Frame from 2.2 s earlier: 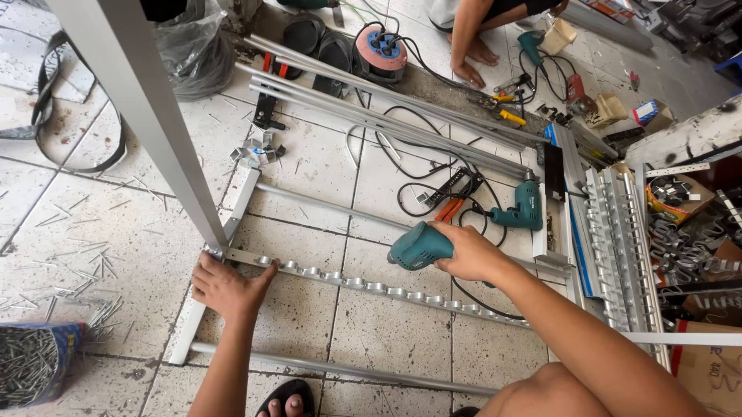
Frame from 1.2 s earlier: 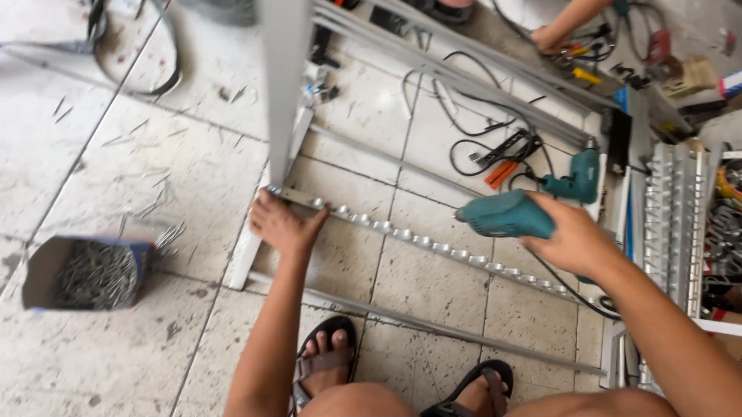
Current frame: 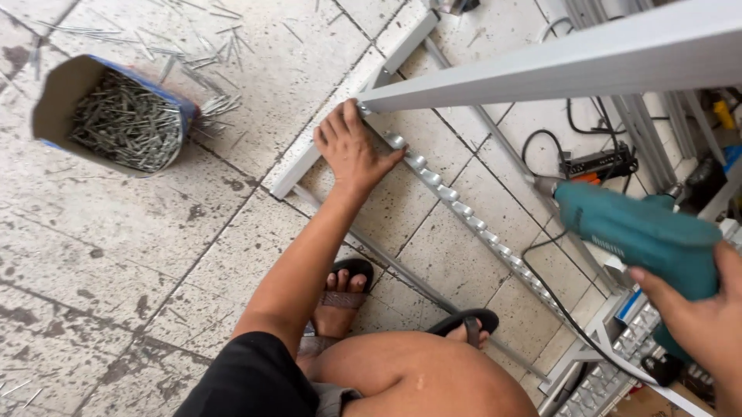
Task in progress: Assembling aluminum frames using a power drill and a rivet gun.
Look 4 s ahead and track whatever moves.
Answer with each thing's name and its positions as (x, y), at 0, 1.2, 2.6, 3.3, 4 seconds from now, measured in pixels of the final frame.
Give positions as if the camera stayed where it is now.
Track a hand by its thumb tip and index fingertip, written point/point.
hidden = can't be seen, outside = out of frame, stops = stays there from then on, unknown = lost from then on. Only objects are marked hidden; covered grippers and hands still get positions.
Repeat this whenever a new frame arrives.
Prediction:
teal Makita power drill: (638, 235) (578, 24) (381, 216) (345, 188) (325, 207)
left hand: (407, 147)/(354, 101) (405, 147)/(353, 95) (333, 194)/(276, 177) (347, 189)/(288, 166) (344, 188)/(284, 167)
right hand: (638, 275)/(691, 252) (602, 87)/(626, 48) (438, 257)/(405, 187) (388, 220)/(354, 153) (383, 223)/(328, 187)

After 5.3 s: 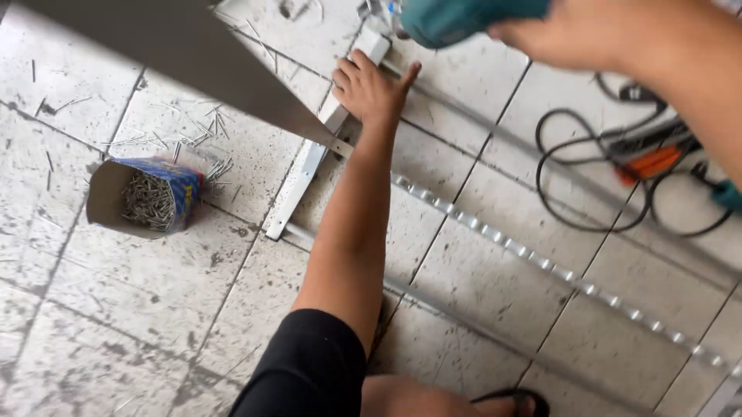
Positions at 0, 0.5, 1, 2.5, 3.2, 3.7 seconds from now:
teal Makita power drill: hidden (417, 23) (389, 26) (397, 7) outside (563, 100)

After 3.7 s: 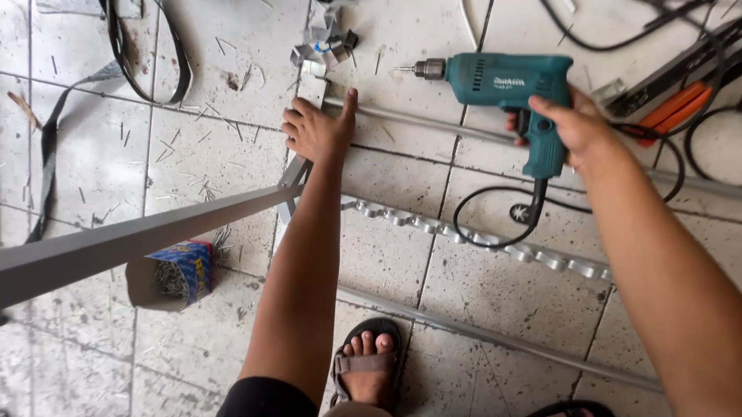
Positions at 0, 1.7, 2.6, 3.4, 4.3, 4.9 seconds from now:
teal Makita power drill: (512, 87) (500, 76) stops
black rivet gun with yellow handles: hidden outside (287, 335) (304, 316) (308, 232) (307, 236)
silver blind rivet: hidden hidden (199, 335) (269, 304) hidden hidden
left hand: (354, 94)/(303, 107) (170, 290)/(179, 278) (174, 321)/(195, 332) (257, 293)/(276, 310) (284, 228)/(265, 202) (290, 202)/(319, 208)
right hand: (531, 100)/(531, 90) outside (293, 348)/(308, 366) (293, 346)/(313, 316) (305, 246)/(337, 216) (299, 256)/(311, 230)

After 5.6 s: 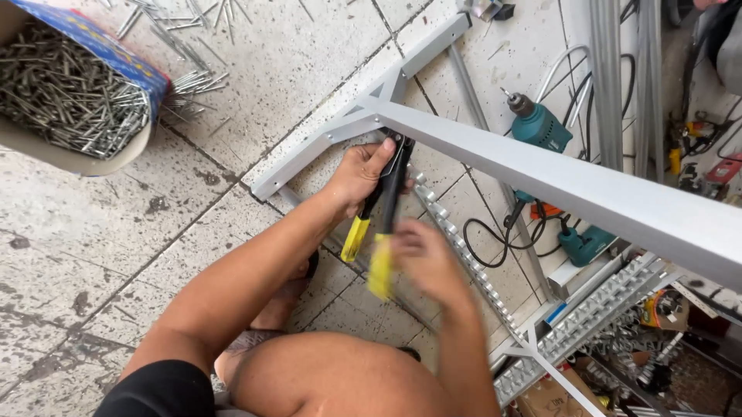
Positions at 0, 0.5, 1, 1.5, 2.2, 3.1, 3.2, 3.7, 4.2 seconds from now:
black rivet gun with yellow handles: (387, 185) (387, 187) (383, 188) (387, 186) (396, 184) (324, 316) (318, 315) (339, 318) (349, 320)
silver blind rivet: hidden hidden hidden hidden hidden hidden hidden (124, 128) (206, 136)
left hand: (394, 136)/(403, 164) (392, 132)/(401, 162) (387, 130)/(399, 160) (389, 132)/(399, 161) (394, 140)/(407, 168) (317, 360)/(306, 316) (314, 365)/(303, 320) (332, 366)/(314, 322) (337, 370)/(326, 326)
right hand: (385, 243)/(389, 245) (344, 244)/(357, 241) (334, 234)/(337, 237) (357, 239)/(361, 229) (355, 224)/(359, 229) (123, 101)/(90, 97) (138, 90)/(123, 105) (149, 132)/(147, 145) (167, 138)/(160, 143)

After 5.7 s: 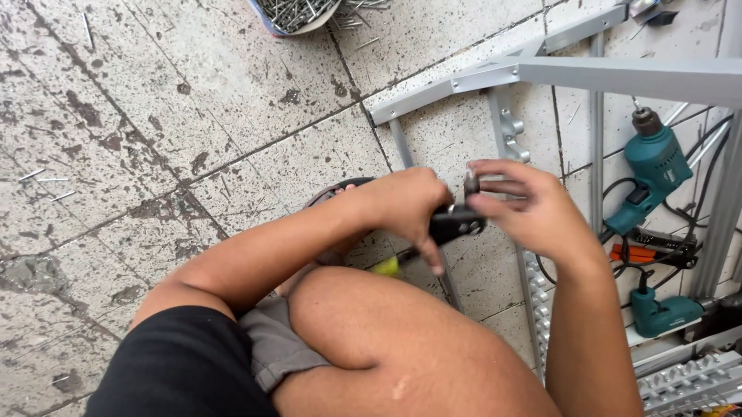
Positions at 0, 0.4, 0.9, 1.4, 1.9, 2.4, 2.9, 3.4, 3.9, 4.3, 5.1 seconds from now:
black rivet gun with yellow handles: (448, 228) (439, 171) (430, 175) (419, 171) (419, 171) (401, 186) (396, 179) (403, 179) (395, 186) (418, 186) (399, 170)
silver blind rivet: (471, 171) (409, 110) (396, 120) hidden hidden hidden hidden hidden hidden hidden hidden
left hand: (443, 261)/(432, 221) (447, 181)/(437, 173) (438, 201)/(420, 206) (434, 195)/(410, 204) (398, 200)/(399, 177) (369, 129)/(406, 161) (362, 120)/(399, 160) (367, 125)/(403, 162) (369, 118)/(404, 162) (375, 115)/(410, 161) (370, 113)/(412, 161)
right hand: (481, 197)/(475, 174) (470, 221)/(443, 208) (450, 224)/(418, 238) (439, 213)/(418, 234) (404, 213)/(425, 222) (398, 256)/(407, 236) (377, 247)/(410, 213) (401, 252)/(408, 237) (397, 252)/(403, 258) (411, 241)/(409, 253) (378, 214)/(387, 222)

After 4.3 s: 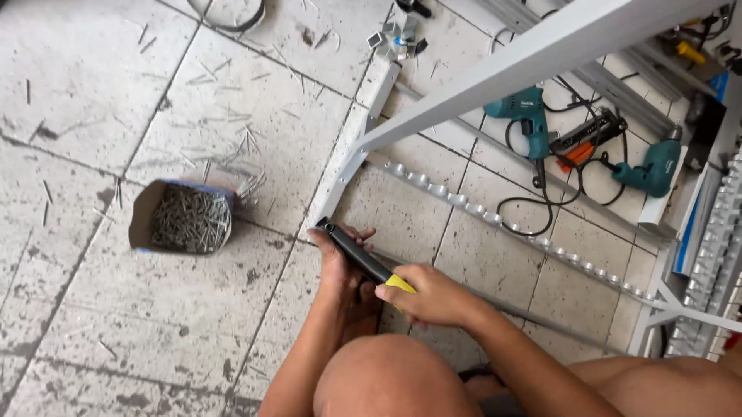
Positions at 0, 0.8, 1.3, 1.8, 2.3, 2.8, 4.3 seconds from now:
black rivet gun with yellow handles: (363, 257) (350, 254) (363, 259) (367, 246) (350, 299) (357, 278) (442, 277)
left hand: (304, 238)/(351, 242) (300, 240)/(352, 242) (306, 237)/(356, 239) (370, 243)/(361, 229) (361, 327)/(349, 307) (372, 301)/(338, 281) (433, 314)/(425, 266)
right hand: (379, 299)/(392, 304) (363, 292)/(377, 290) (390, 316)/(405, 308) (387, 290)/(398, 291) (214, 218)/(199, 209) (228, 195)/(231, 205) (461, 201)/(457, 204)

